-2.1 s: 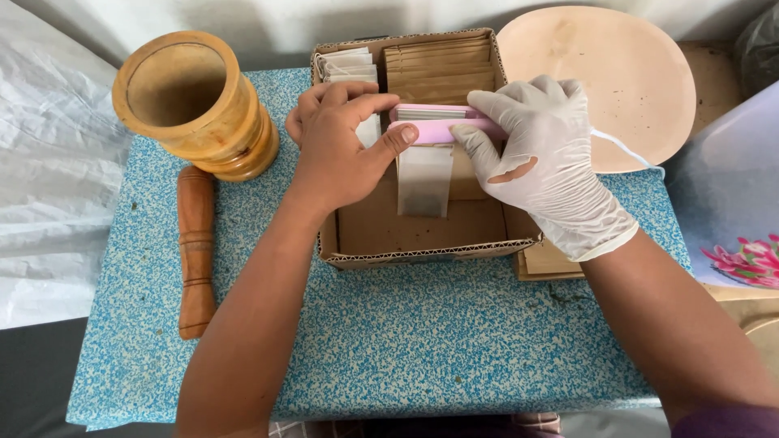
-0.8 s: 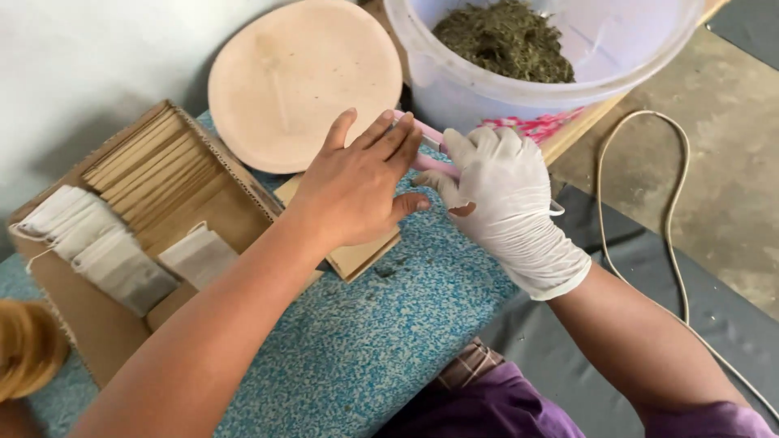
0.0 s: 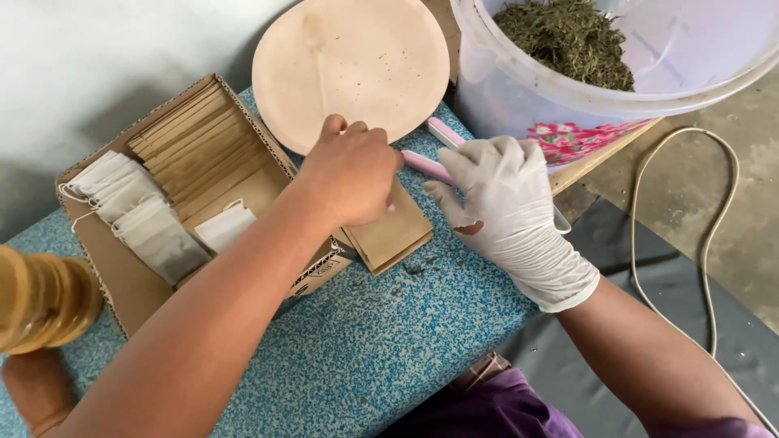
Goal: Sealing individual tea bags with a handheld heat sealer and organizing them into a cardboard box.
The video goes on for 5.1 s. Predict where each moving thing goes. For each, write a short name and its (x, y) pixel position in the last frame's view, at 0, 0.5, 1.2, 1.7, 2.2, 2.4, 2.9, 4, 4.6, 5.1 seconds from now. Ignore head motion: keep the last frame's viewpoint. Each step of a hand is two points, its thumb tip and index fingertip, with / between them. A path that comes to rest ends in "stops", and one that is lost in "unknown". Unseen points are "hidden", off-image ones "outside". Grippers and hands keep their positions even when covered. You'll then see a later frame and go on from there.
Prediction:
brown paper pouch: (382, 221) (374, 220) (208, 136) (45, 204) (115, 213) (114, 213) (115, 215) (115, 215) (126, 221) (126, 220)
left hand: (391, 204)/(388, 173) (375, 201)/(379, 151) (181, 184)/(127, 107) (119, 195)/(0, 165) (178, 243)/(67, 167) (195, 230)/(57, 169) (187, 232)/(50, 172) (192, 231)/(122, 181) (199, 234)/(127, 184) (202, 233)/(126, 190)
right hand: (431, 189)/(448, 167) (402, 221)/(396, 177) (246, 146)/(237, 77) (88, 297)/(21, 203) (146, 202)/(125, 164) (145, 205)/(127, 161) (139, 202)/(131, 162) (146, 201)/(126, 167) (145, 198)/(136, 167) (147, 200)/(139, 168)

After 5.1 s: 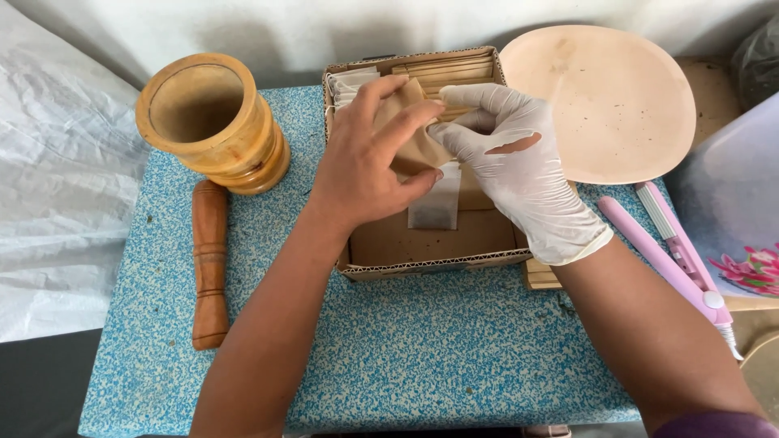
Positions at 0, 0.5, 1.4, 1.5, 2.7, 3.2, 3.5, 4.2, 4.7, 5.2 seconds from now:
brown paper pouch: (410, 131) (409, 135) (406, 138) (406, 138) (412, 139) (414, 147) (416, 146) (416, 139) (413, 129) (407, 130)
left hand: (441, 174)/(436, 110) (430, 170)/(423, 111) (431, 169)/(419, 99) (431, 169)/(421, 100) (432, 177)/(434, 105) (425, 179)/(430, 120) (429, 182)/(435, 120) (426, 185)/(415, 74) (428, 177)/(408, 78) (432, 171)/(406, 77)
right hand: (438, 126)/(441, 97) (424, 142)/(429, 97) (429, 134)/(428, 113) (430, 134)/(430, 113) (445, 127)/(464, 152) (444, 137)/(432, 141) (455, 136)/(439, 130) (435, 134)/(432, 145) (432, 133)/(417, 119) (422, 139)/(408, 95)

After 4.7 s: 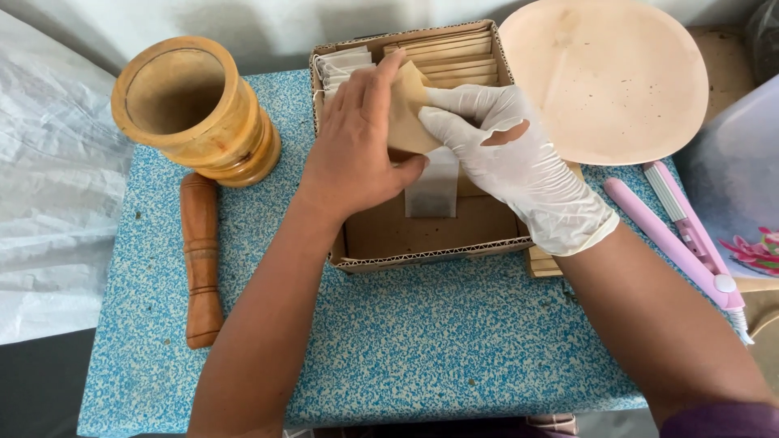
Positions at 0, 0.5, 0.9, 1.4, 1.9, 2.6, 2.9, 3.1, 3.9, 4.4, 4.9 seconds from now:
left hand: (425, 163)/(399, 57) (428, 157)/(397, 55) (441, 162)/(397, 52) (429, 158)/(395, 55) (426, 166)/(394, 49) (415, 163)/(391, 55) (433, 164)/(396, 58) (432, 159)/(402, 67) (434, 157)/(391, 59) (433, 153)/(400, 69) (435, 156)/(396, 76)
right hand: (427, 116)/(410, 101) (416, 122)/(400, 75) (415, 127)/(393, 76) (420, 108)/(434, 143) (428, 101)/(412, 111) (435, 95)/(427, 115) (426, 106)/(414, 128) (427, 96)/(421, 127) (424, 97)/(442, 152) (424, 91)/(463, 139) (428, 91)/(422, 125)

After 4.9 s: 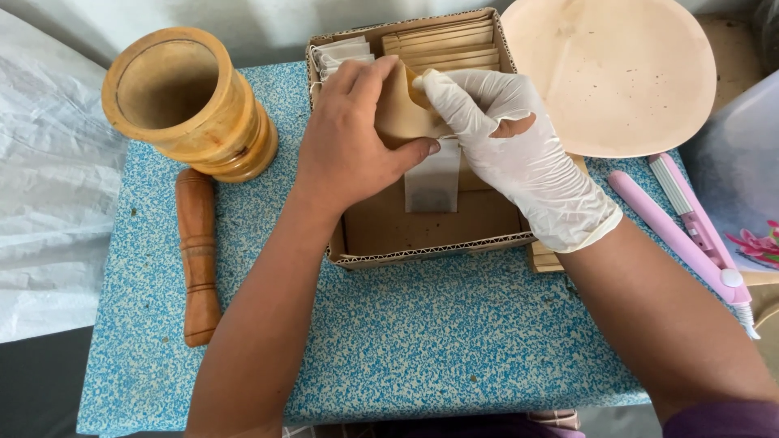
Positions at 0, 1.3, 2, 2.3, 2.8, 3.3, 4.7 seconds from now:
white filled tea bag: (432, 178) (432, 173) (441, 169) (441, 176) (439, 180) (437, 165) (438, 94)
left hand: (435, 149)/(394, 65) (436, 149)/(389, 59) (440, 155)/(389, 44) (440, 157)/(414, 60) (439, 161)/(412, 76) (437, 162)/(410, 76) (442, 165)/(416, 80)
right hand: (428, 80)/(421, 116) (437, 141)/(461, 139) (448, 136)/(466, 121) (449, 140)/(456, 117) (452, 141)/(465, 129) (458, 130)/(469, 125) (451, 88)/(451, 97)

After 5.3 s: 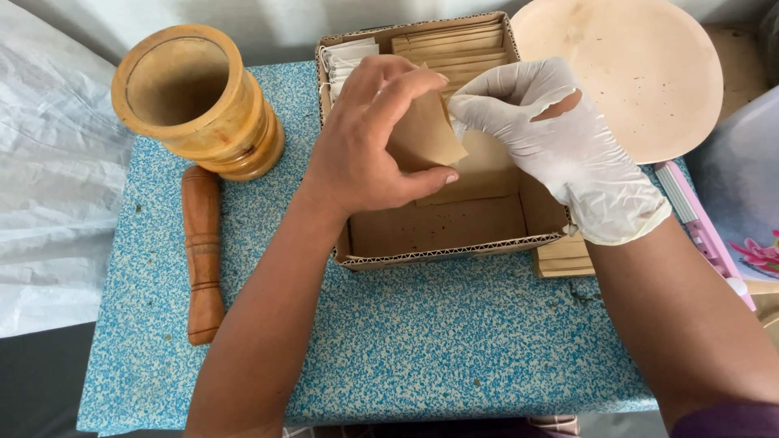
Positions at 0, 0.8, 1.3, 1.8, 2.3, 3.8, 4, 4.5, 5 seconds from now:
white filled tea bag: (458, 123) (466, 139) (455, 130) (484, 73) (475, 76) (462, 80) (459, 77) (447, 69) (449, 72)
left hand: (458, 174)/(441, 86) (450, 187)/(436, 119) (444, 168)/(430, 127) (438, 163)/(432, 103) (441, 170)/(427, 91) (453, 182)/(423, 56) (453, 183)/(423, 53) (448, 170)/(411, 50) (447, 171)/(411, 50)
right hand: (456, 106)/(458, 134) (470, 120)/(461, 140) (452, 100)/(456, 117) (498, 72)/(523, 28) (484, 77)/(508, 31) (479, 101)/(496, 40) (458, 71)/(487, 39) (472, 66)/(471, 55) (484, 72)/(469, 72)

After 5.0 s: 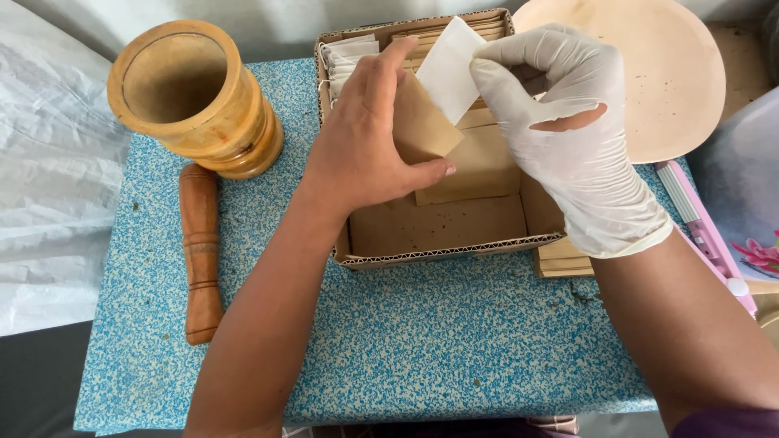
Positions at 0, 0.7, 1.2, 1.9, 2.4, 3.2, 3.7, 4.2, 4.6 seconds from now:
brown paper pouch: (419, 122) (418, 124) (422, 124) (422, 127) (420, 123) (435, 119) (434, 117) (434, 112) (434, 111)
white filled tea bag: (452, 69) (439, 83) (448, 94) (447, 104) (448, 95) (481, 95) hidden hidden hidden
left hand: (449, 170)/(413, 47) (449, 171)/(421, 48) (449, 176)/(427, 50) (445, 172)/(438, 59) (445, 172)/(437, 57) (444, 180)/(434, 65) (453, 187)/(440, 68) (450, 178)/(432, 62) (449, 177)/(430, 62)
right hand: (488, 69)/(472, 69) (461, 110)/(448, 115) (457, 96)/(472, 29) (438, 95)/(449, 54) (440, 124)/(463, 23) (455, 117)/(468, 22) (451, 118)/(477, 8) (451, 110)/outside (454, 106)/outside

